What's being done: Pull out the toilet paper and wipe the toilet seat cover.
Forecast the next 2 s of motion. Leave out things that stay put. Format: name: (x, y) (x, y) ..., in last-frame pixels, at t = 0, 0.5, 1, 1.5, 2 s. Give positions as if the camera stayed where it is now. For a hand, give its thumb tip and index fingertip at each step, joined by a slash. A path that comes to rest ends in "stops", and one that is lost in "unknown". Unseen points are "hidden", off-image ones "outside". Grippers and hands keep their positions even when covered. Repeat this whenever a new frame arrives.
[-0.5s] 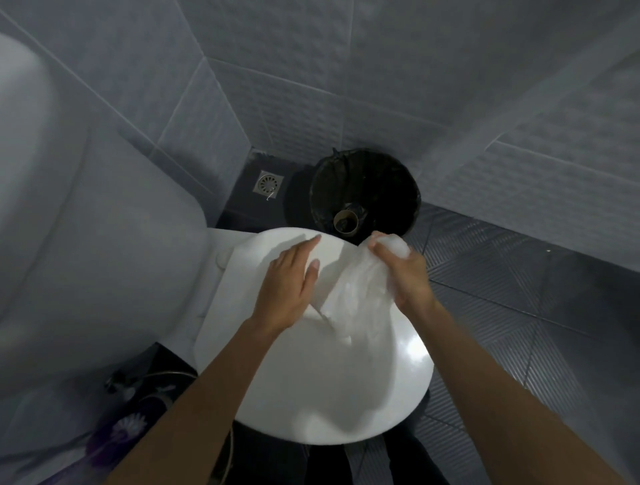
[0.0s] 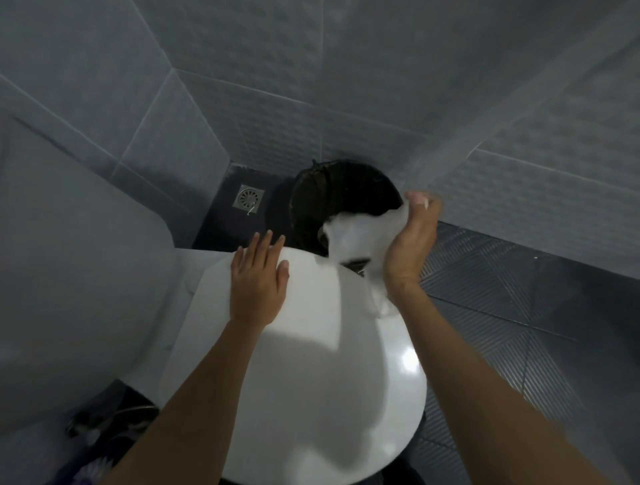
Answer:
crumpled white toilet paper: (368, 243) (350, 274) (357, 242) (345, 191) (326, 219)
right hand: (417, 194)/(405, 198) (343, 273)/(353, 284) (365, 212)/(375, 213) (354, 207)/(361, 191) (342, 229)/(344, 226)

